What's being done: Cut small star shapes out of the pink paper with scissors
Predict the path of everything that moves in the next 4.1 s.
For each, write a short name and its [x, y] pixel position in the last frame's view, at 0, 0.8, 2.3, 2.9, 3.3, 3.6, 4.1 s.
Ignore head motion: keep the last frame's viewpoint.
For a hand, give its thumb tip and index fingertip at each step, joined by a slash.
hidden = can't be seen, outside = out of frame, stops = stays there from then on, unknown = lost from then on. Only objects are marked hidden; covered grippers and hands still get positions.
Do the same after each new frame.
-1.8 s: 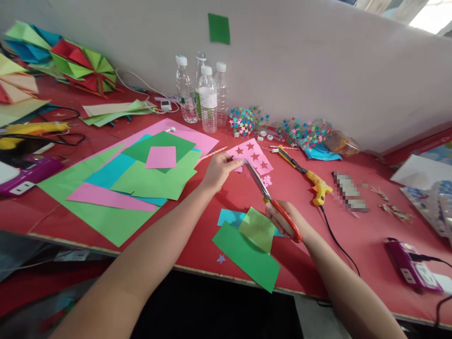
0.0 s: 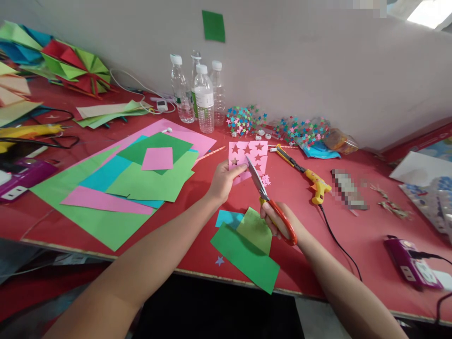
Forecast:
left hand: [248, 163]/[246, 163] [248, 163]/[244, 164] [241, 156]/[241, 162] stops

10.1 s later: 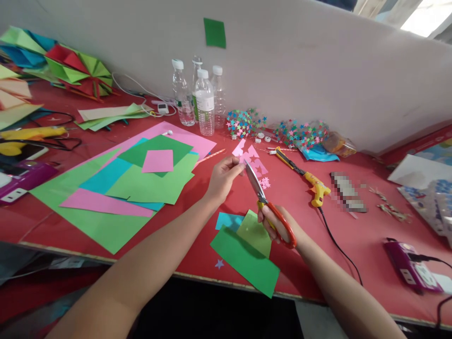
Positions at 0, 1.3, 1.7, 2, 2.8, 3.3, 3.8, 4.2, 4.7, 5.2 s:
pink paper with star cutouts: [249, 158] [247, 155] [247, 152] [242, 149] [246, 152] stops
right hand: [260, 205]/[260, 221] [258, 203]/[265, 221] [257, 204]/[264, 220] [256, 207]/[264, 220] [259, 209]/[269, 220] stops

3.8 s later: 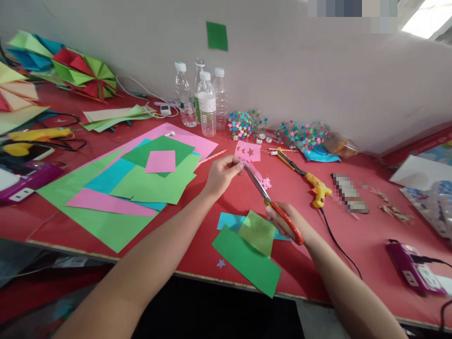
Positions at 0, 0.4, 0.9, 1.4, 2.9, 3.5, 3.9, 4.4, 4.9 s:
pink paper with star cutouts: [248, 153] [247, 152] [247, 153] [249, 155] [247, 155] [251, 157] [255, 160] stops

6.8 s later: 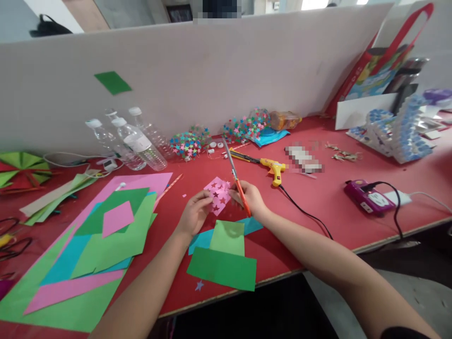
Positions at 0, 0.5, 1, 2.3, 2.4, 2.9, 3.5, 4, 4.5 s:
red and yellow scissors: [237, 181] [259, 166] [266, 161] [236, 181] [236, 181] [237, 182] [235, 182] [245, 174] [247, 171]
pink paper with star cutouts: [219, 194] [237, 179] [237, 175] [173, 214] [173, 213] [160, 213] stops
dark green paper strip: [222, 268] [222, 268] [222, 268] [222, 268] [222, 268] [222, 268] [225, 265] [217, 192] [212, 188]
left hand: [214, 199]/[210, 198] [218, 185]/[216, 189] [228, 188]/[222, 189] [191, 226]/[194, 206] [193, 230]/[197, 210] [207, 230]/[207, 217] [203, 259]/[203, 249] [202, 203]/[200, 194] [198, 200]/[196, 193]
right hand: [227, 192]/[232, 194] [243, 175]/[246, 178] [247, 170]/[250, 171] [236, 190]/[240, 190] [236, 190]/[240, 190] [236, 187]/[241, 188] [236, 188]/[239, 189] [237, 183]/[242, 185] [238, 187]/[240, 182]

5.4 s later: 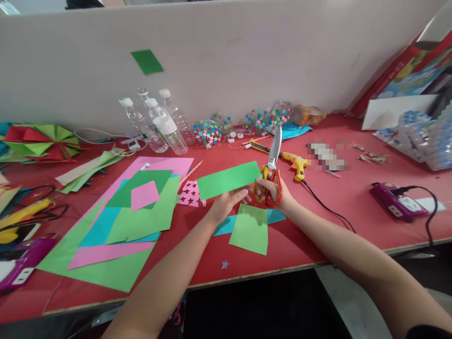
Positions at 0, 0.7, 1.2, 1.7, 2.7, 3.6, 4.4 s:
red and yellow scissors: [272, 169] [257, 179] [272, 171] [270, 177] [258, 177] [254, 193] [250, 195]
dark green paper strip: [228, 180] [219, 194] [208, 186] [209, 189] [238, 190] [187, 179] [185, 178]
left hand: [247, 191]/[251, 194] [247, 190]/[246, 204] [235, 183]/[239, 189] [238, 184]/[243, 191] [242, 218]/[238, 218] [217, 173]/[221, 179] [216, 174]/[221, 181]
right hand: [255, 179]/[262, 190] [247, 192]/[255, 193] [256, 183]/[257, 178] [256, 181]/[256, 177] [249, 190]/[253, 191] [244, 202]/[260, 203] [240, 203]/[256, 209]

